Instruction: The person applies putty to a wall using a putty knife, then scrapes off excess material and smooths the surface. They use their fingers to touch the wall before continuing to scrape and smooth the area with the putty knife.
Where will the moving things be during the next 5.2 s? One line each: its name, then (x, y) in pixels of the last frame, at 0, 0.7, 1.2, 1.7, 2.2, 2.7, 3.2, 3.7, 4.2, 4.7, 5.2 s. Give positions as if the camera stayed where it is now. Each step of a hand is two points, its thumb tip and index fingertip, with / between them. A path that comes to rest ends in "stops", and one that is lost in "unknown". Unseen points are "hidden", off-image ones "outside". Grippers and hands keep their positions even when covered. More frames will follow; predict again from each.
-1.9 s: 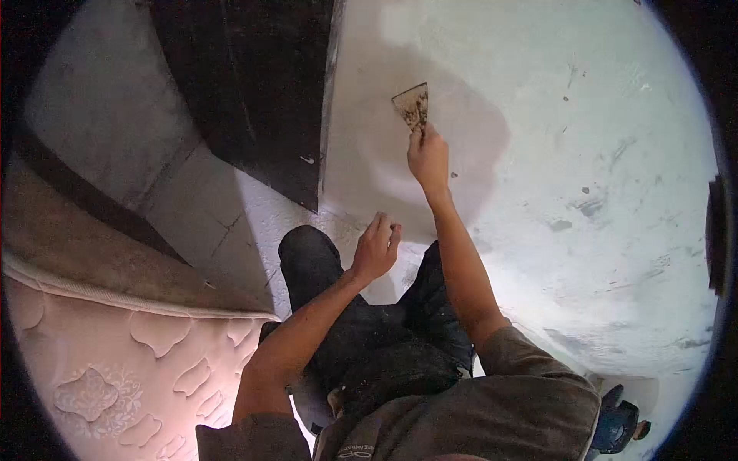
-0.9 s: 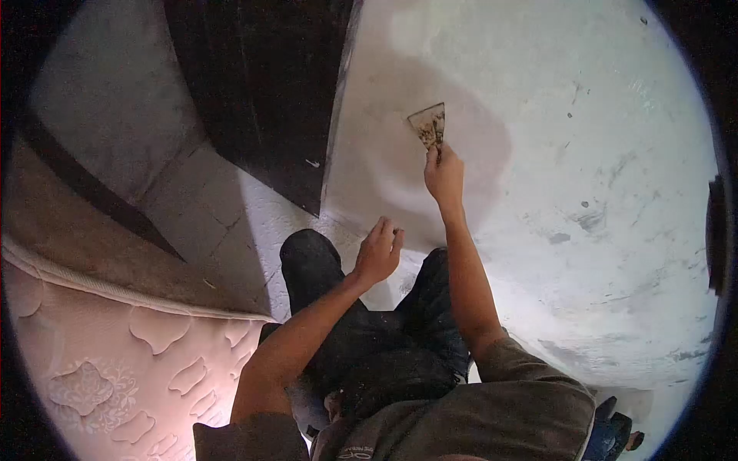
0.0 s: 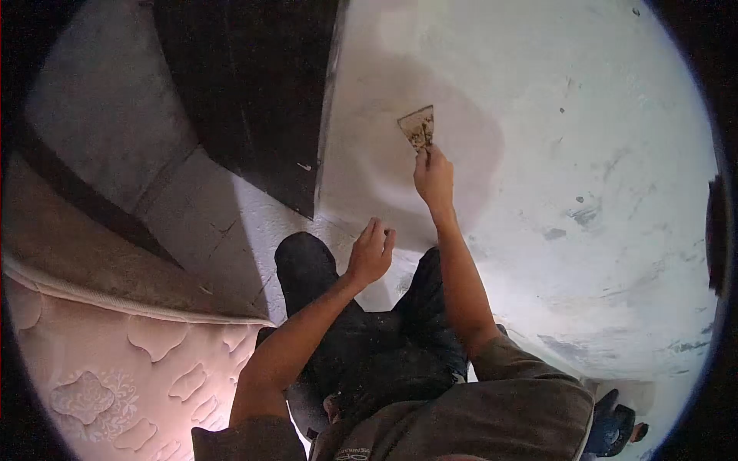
putty knife with wooden handle: (421, 138) (407, 126) (407, 126) (412, 130) (413, 132) (419, 133) (401, 225) (383, 241) (385, 239) (388, 232) (383, 222)
left hand: (393, 233)/(387, 232) (400, 237)/(393, 235) (400, 236)/(393, 233) (399, 237)/(393, 233) (398, 236)/(393, 233) (396, 233)/(391, 232) (385, 208)/(380, 201) (423, 134)/(399, 113) (413, 147)/(402, 122) (365, 215)/(349, 206) (368, 209)/(367, 211)
right hand: (424, 150)/(425, 155) (408, 141)/(411, 145) (408, 138)/(412, 142) (419, 148)/(424, 143) (420, 155)/(426, 151) (419, 153)/(425, 147) (403, 233)/(405, 234) (390, 249)/(389, 249) (388, 245)/(388, 246) (390, 245)/(387, 246) (397, 244)/(392, 245)

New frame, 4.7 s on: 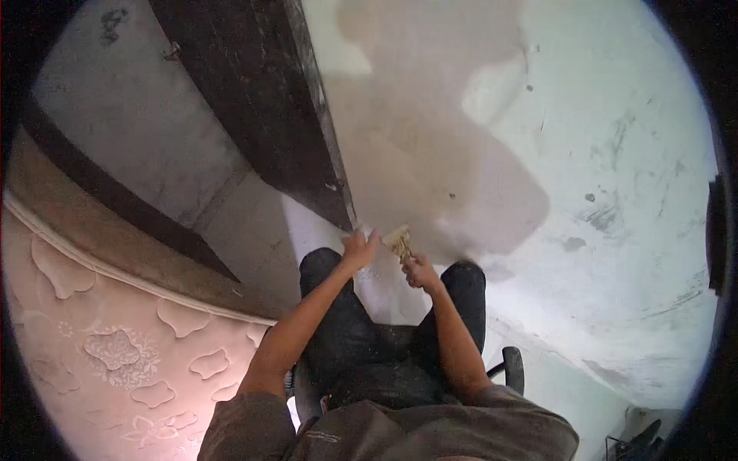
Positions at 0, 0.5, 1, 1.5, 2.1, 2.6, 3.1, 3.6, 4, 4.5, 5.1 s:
putty knife with wooden handle: (401, 248) (385, 238) (400, 258) (602, 220) hidden hidden hidden hidden (693, 223) (444, 235) (433, 238)
left hand: (376, 232)/(365, 223) (370, 226)/(372, 228) (390, 238)/(391, 238) (398, 244)/(408, 250) (404, 254)/(411, 261) (405, 256)/(412, 262) (405, 257)/(412, 262) (405, 255)/(410, 261) (408, 255)/(414, 259) (397, 251)/(411, 259) (407, 258)/(414, 262)
right hand: (403, 261)/(401, 261) (398, 259)/(394, 260) (401, 256)/(397, 254) (605, 229)/(597, 216) unknown

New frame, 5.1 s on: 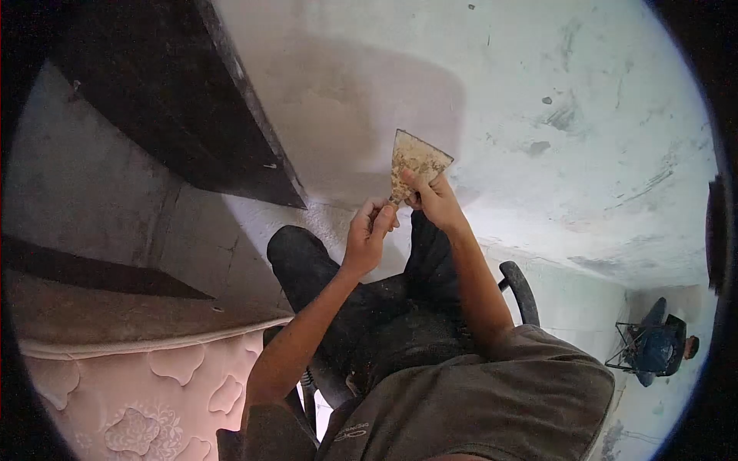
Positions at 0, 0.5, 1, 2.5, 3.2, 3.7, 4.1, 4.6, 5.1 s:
putty knife with wooden handle: (407, 179) (407, 177) (408, 174) (352, 175) (354, 177) (359, 165) (331, 106) (314, 93) (284, 131)
left hand: (389, 207)/(395, 209) (386, 206)/(393, 208) (388, 201)/(395, 208) (357, 192)/(363, 191) (358, 193)/(362, 187) (348, 205)/(354, 207) (342, 215)/(337, 212) stops
right hand: (407, 169)/(405, 180) (405, 169)/(400, 177) (408, 162)/(405, 163) (372, 198)/(368, 208) (368, 199)/(362, 205) (372, 187)/(378, 191) (350, 124)/(359, 125) (328, 111)/(339, 111) (298, 146)/(297, 157)

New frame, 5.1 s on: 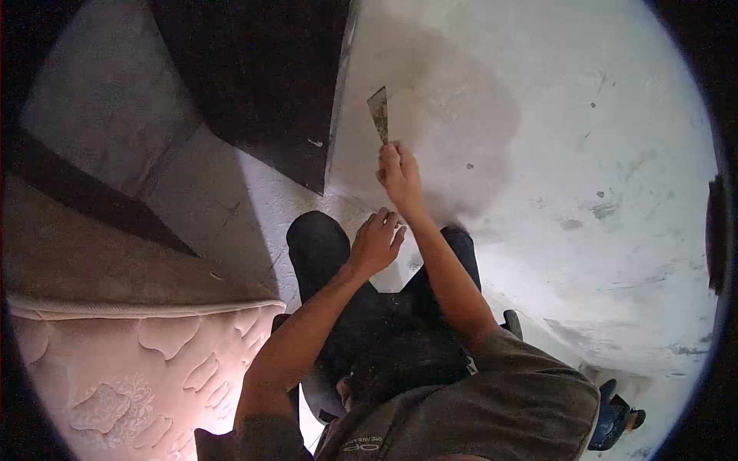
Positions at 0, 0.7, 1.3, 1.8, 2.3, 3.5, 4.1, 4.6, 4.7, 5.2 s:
putty knife with wooden handle: (382, 124) (349, 101) (352, 104) (354, 102) (354, 98) (360, 108) stops
left hand: (401, 230)/(395, 217) (401, 240)/(401, 225) (397, 243)/(393, 224) (396, 242)/(393, 223) (389, 240)/(380, 217) (397, 251)/(391, 227) (389, 247)/(383, 231) (395, 249)/(391, 233) (396, 248)/(391, 230) (391, 247)/(387, 227)
right hand: (391, 146)/(382, 156) (335, 105)/(336, 106) (360, 100)/(341, 108) (361, 99)/(345, 102) (358, 98)/(340, 102) (365, 107)/(351, 116) (366, 108)/(353, 112) (369, 106)/(356, 120) (368, 107)/(356, 121) (366, 104)/(355, 115)

